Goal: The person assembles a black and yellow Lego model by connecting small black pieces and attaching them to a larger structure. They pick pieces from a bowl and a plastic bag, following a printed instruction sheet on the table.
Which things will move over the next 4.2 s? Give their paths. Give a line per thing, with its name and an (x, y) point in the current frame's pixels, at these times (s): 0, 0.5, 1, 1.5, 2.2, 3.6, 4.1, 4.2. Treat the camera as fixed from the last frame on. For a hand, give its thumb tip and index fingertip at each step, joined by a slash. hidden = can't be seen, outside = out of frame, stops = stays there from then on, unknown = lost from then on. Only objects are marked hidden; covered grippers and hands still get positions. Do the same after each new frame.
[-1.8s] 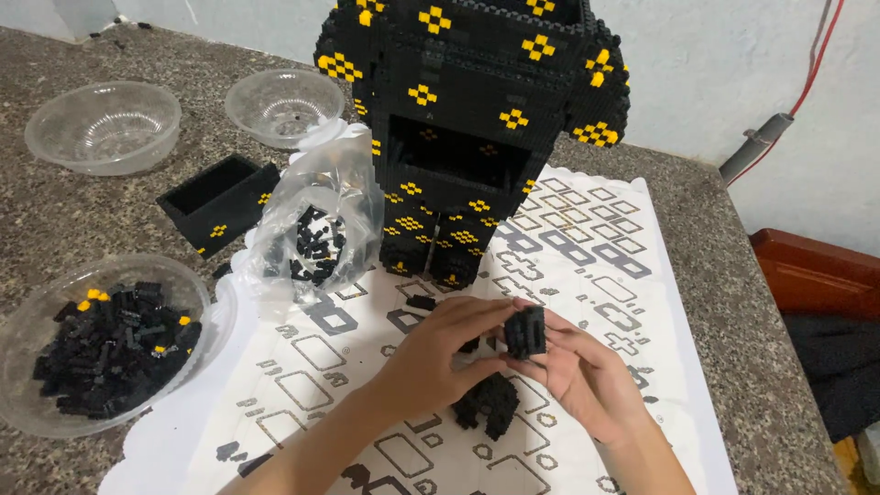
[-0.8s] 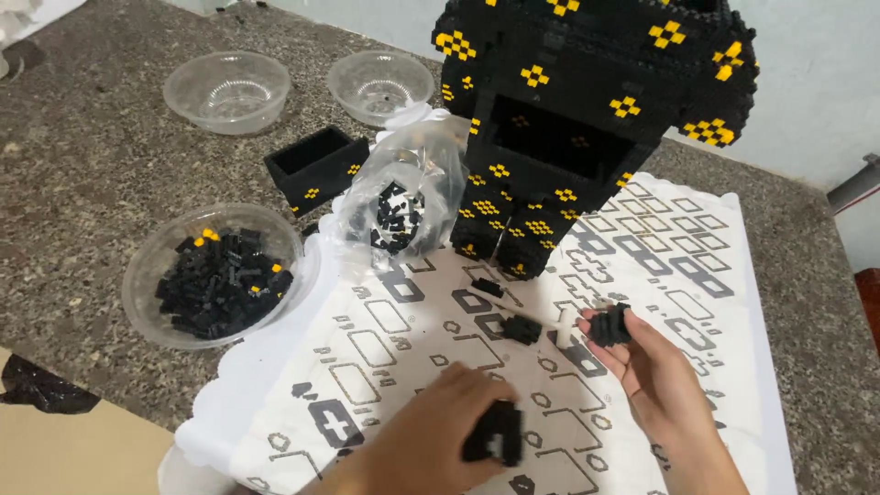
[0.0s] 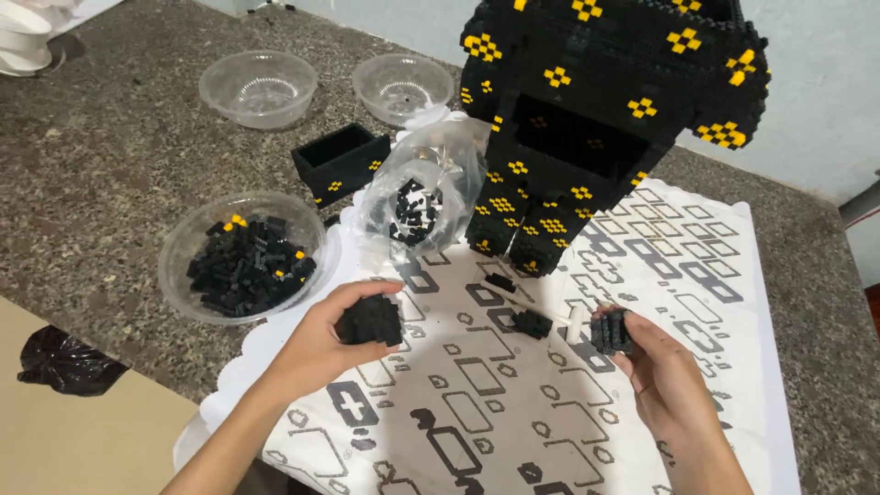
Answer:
larger hollow black brick assembly: (370, 322) (429, 279) (411, 308) (415, 310) (430, 280) (446, 287) (466, 283) (473, 282)
left hand: (393, 347)/(400, 290) (440, 312)/(464, 266) (430, 291)/(440, 292) (439, 293)/(447, 297) (453, 262)/(465, 265) (439, 260)/(471, 253) (452, 255)/(480, 249) (456, 256)/(484, 246)

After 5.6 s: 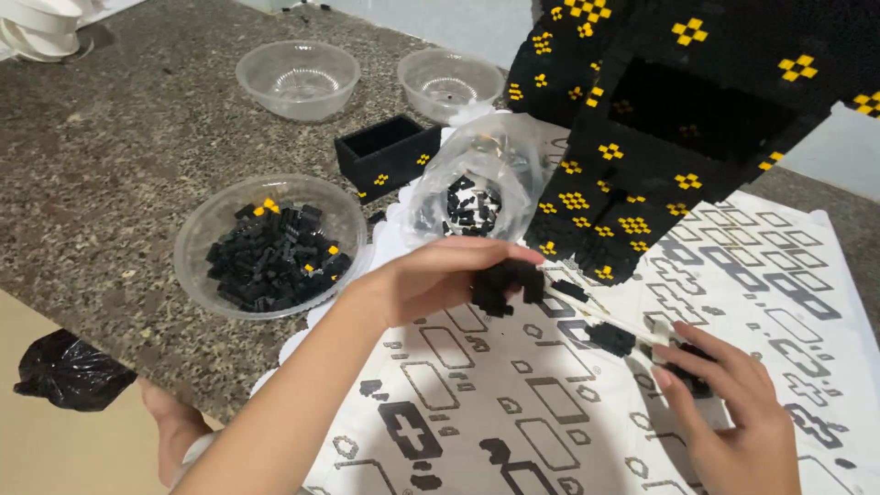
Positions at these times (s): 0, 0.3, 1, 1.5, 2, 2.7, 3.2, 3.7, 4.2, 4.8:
larger hollow black brick assembly: (507, 285) (499, 267) (611, 388) (641, 366) (637, 383) (649, 389) (663, 379) (648, 382) (614, 411) (646, 389)
left hand: (506, 250)/(538, 264) (511, 287)/(538, 252) (616, 402)/(633, 379) (613, 395)/(623, 369) (573, 343)/(595, 311) (467, 194)/(484, 193) (498, 223)/(515, 223) (483, 212)/(503, 211) (514, 272)/(555, 279) (457, 191)/(485, 196)
right hand: (663, 373)/(657, 353) (646, 385)/(633, 363) (618, 435)/(653, 365) (635, 421)/(674, 401) (632, 407)/(657, 351) (626, 421)/(655, 337) (633, 414)/(674, 339) (654, 406)/(648, 353) (654, 428)/(600, 382) (737, 375)/(600, 367)

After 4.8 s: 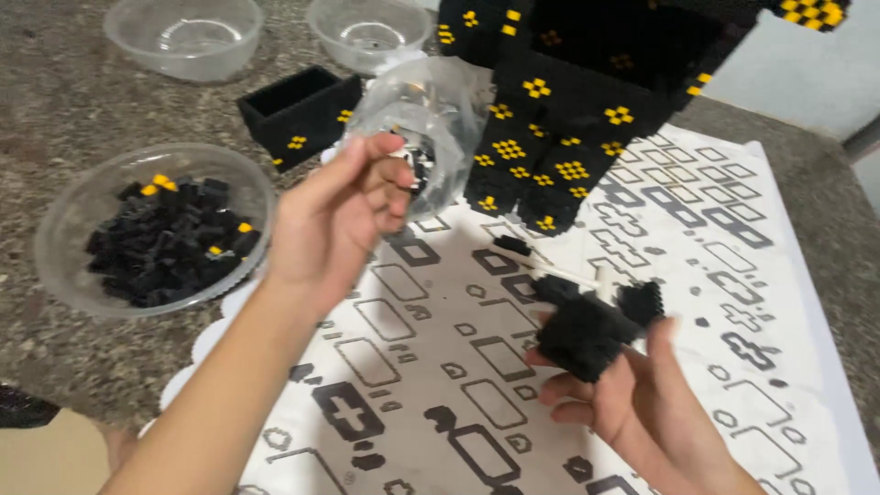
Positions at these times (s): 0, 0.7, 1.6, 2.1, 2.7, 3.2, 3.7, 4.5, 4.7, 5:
larger hollow black brick assembly: (586, 337) (605, 331) (610, 342) (607, 340) (601, 333) (596, 336) (552, 379) (474, 266) (400, 239) (399, 269)
left hand: (360, 145)/(398, 149) (363, 147)/(408, 154) (319, 125)/(380, 137) (329, 131)/(386, 139) (330, 131)/(387, 140) (342, 135)/(395, 145) (509, 349)/(526, 317) (462, 236)/(489, 235) (433, 195)/(437, 214) (442, 238)/(425, 258)
right hand: (669, 313)/(543, 320) (599, 366)/(558, 344) (603, 380)/(567, 356) (601, 377)/(569, 360) (591, 372)/(565, 350) (585, 377)/(570, 337) (555, 394)/(558, 358) (547, 385)/(561, 301) (571, 351)/(579, 302) (554, 359)/(554, 317)

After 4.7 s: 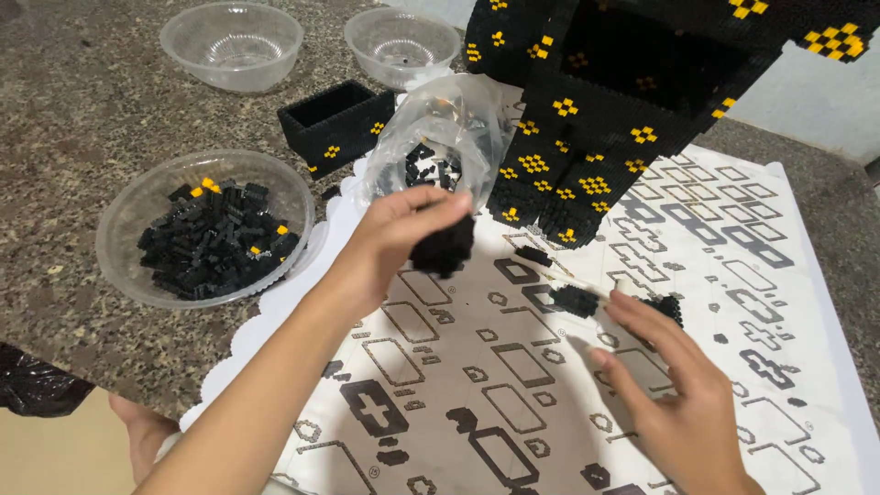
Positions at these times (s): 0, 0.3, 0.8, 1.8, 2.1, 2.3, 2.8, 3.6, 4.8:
larger hollow black brick assembly: (443, 243) (436, 272) (427, 279) (415, 245) (403, 244) stops
flat black brick plate: (573, 300) (573, 300) (571, 296) (562, 321) (560, 322) (567, 320) (561, 332) (582, 332) (557, 342)
left hand: (470, 204)/(470, 221) (473, 245)/(454, 264) (464, 251)/(461, 263) (430, 221)/(439, 216) (528, 247)/(516, 243) (544, 330)/(556, 317) (557, 322)/(557, 323) (549, 224)/(564, 214) (267, 242)/(283, 227)
right hand: (596, 357)/(605, 310) (579, 365)/(578, 325) (567, 378)/(570, 312) (570, 380)/(567, 336) (588, 358)/(605, 337) (587, 357)/(592, 309) (581, 362)/(572, 329) (605, 347)/(594, 326) (583, 354)/(573, 333)

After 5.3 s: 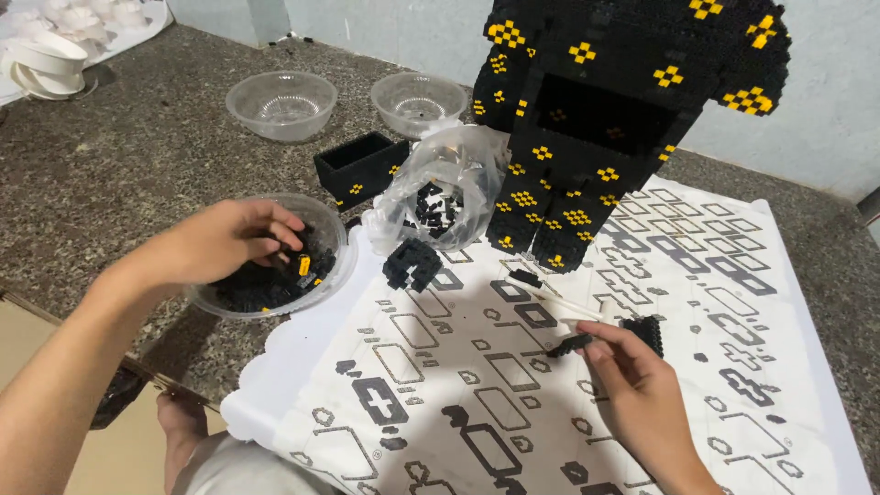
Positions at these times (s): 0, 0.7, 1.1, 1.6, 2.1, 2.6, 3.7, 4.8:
left hand: (272, 242)/(304, 234) (288, 215)/(300, 244) (287, 240)/(300, 236) (309, 238)/(300, 246) (289, 270)/(310, 252) (305, 238)/(313, 225) (277, 257)/(293, 233) (385, 192)/(389, 197)

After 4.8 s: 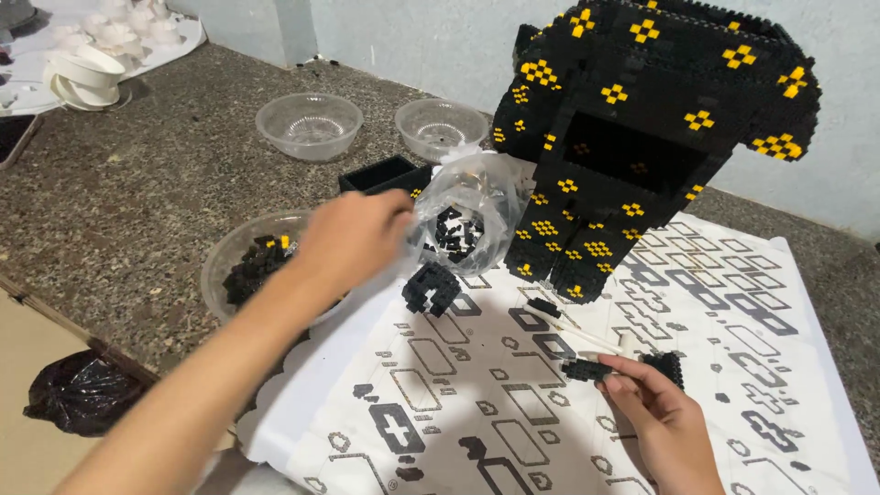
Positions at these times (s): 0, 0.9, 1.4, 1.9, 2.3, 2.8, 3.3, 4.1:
flat black brick plate: (586, 370) (607, 385) (616, 381) (625, 377) (612, 379) hidden hidden (609, 377)
left hand: (409, 216)/(412, 221) (503, 275)/(523, 290) (619, 378)/(616, 366) (591, 454)/(599, 393) (603, 441)/(637, 459) (631, 404)/(660, 408) (630, 363)/(655, 352) (623, 348)/(632, 342)
right hand: (610, 382)/(602, 361) (630, 378)/(625, 353) (631, 370)/(612, 351) (663, 361)/(640, 371) (652, 372)/(638, 363) (641, 392)/(662, 371) (661, 380)/(620, 361) (631, 378)/(631, 342)

